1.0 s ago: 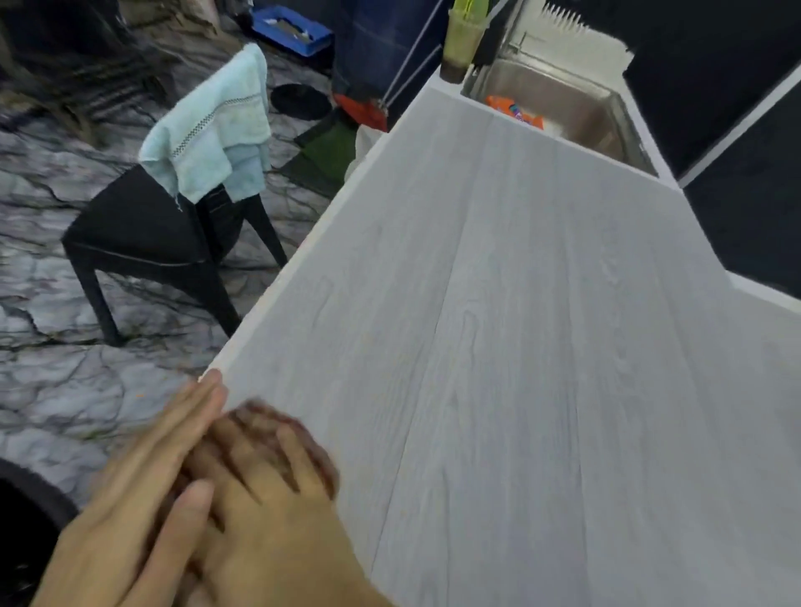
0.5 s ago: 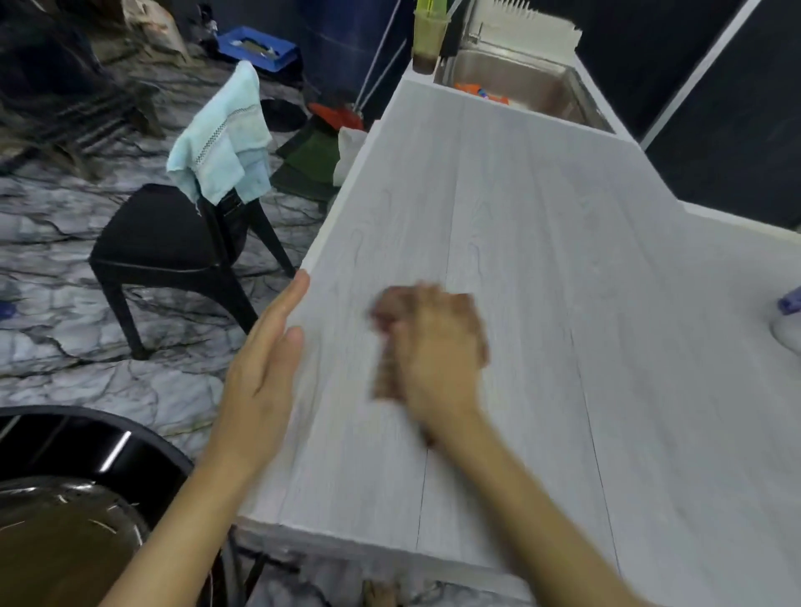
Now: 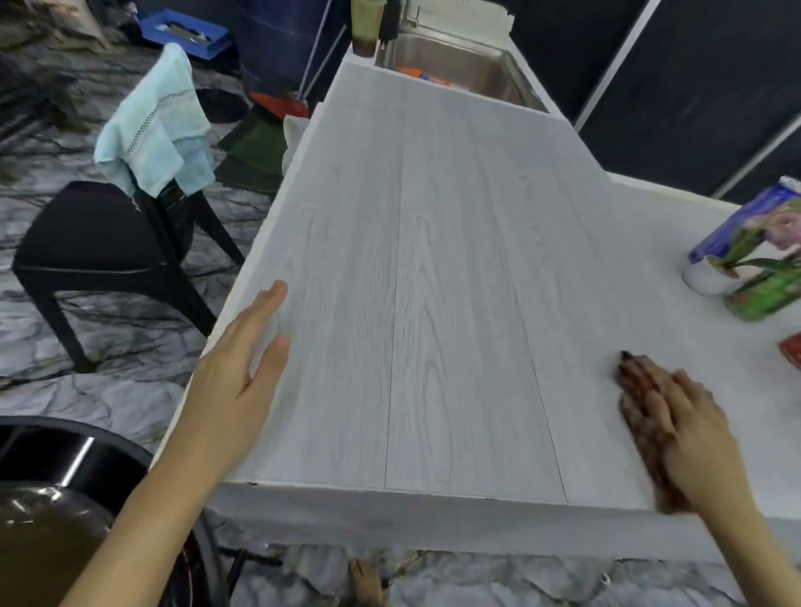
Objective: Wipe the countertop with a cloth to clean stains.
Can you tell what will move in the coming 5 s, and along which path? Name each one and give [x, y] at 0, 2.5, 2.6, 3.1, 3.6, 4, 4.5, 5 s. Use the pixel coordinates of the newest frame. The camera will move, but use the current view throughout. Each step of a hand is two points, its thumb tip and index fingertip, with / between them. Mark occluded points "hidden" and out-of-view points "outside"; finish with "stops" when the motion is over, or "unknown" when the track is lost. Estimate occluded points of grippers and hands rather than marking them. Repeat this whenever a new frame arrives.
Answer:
red checkered cloth: [651, 428] hidden hidden [351, 474] [626, 474] [585, 421] outside outside

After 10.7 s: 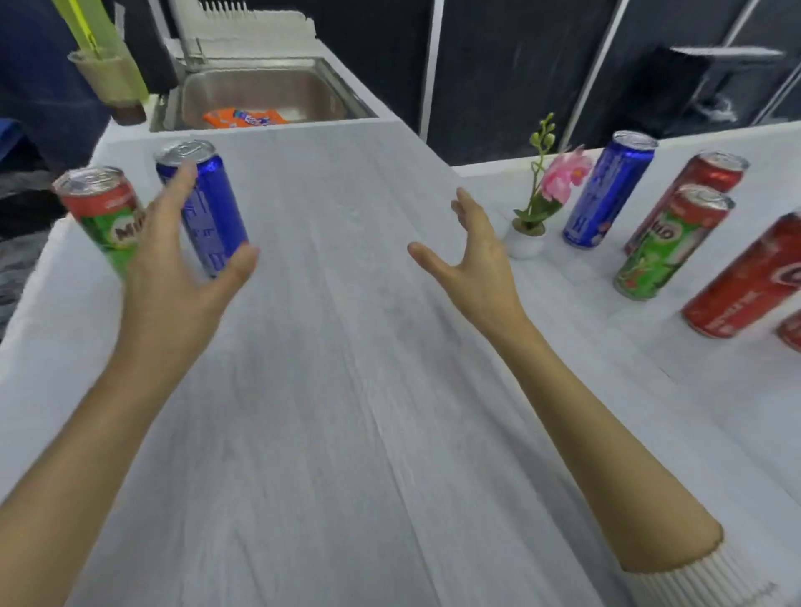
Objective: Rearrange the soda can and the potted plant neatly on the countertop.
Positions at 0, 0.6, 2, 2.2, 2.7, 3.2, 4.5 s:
red Coca-Cola can: [748, 278] [748, 278] [449, 294] [296, 298] [98, 308] [148, 314] [148, 314]
red Coca-Cola can: [791, 330] [791, 330] [588, 296] [450, 286] [218, 281] [205, 284] [205, 284]
left hand: [252, 242]/[188, 161] outside/[774, 256] [498, 303]/[428, 234] [336, 295]/[255, 236] [139, 290]/[51, 256] [158, 258]/outside [551, 240]/[525, 211]
right hand: [410, 240]/[462, 186] outside [558, 301]/[600, 268] [408, 297]/[451, 258] [158, 295]/[217, 247] [292, 273]/[356, 196] [654, 236]/[713, 191]

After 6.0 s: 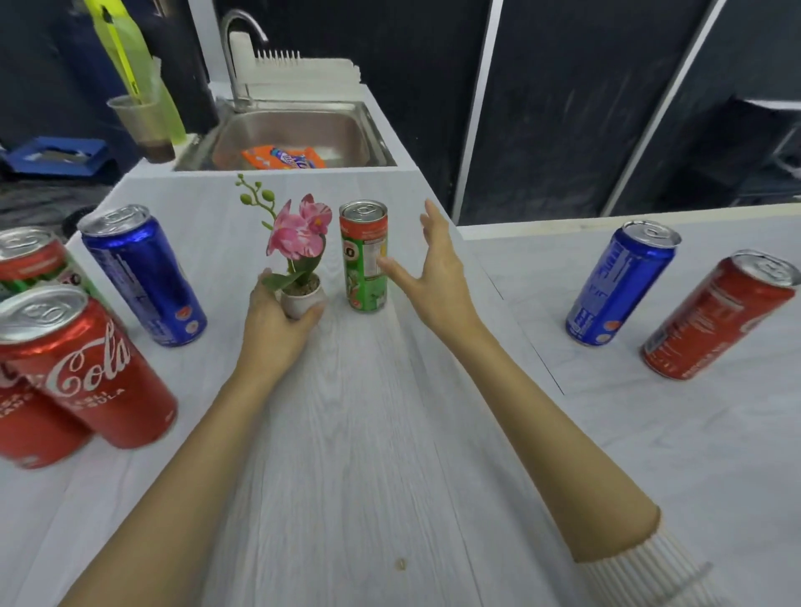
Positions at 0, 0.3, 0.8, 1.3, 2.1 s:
blue soda can: [621, 283] [621, 283] [621, 283] [622, 283] [447, 316]
red Coca-Cola can: [717, 315] [717, 315] [717, 315] [726, 320] [579, 319]
left hand: [321, 299]/[288, 272] [366, 352]/[317, 307] [607, 379]/[553, 298] [662, 296]/[598, 225] [481, 306]/[420, 266]
right hand: [377, 256]/[428, 200] [516, 320]/[574, 269] [716, 411]/outside [697, 332]/[784, 286] [551, 317]/[590, 277]

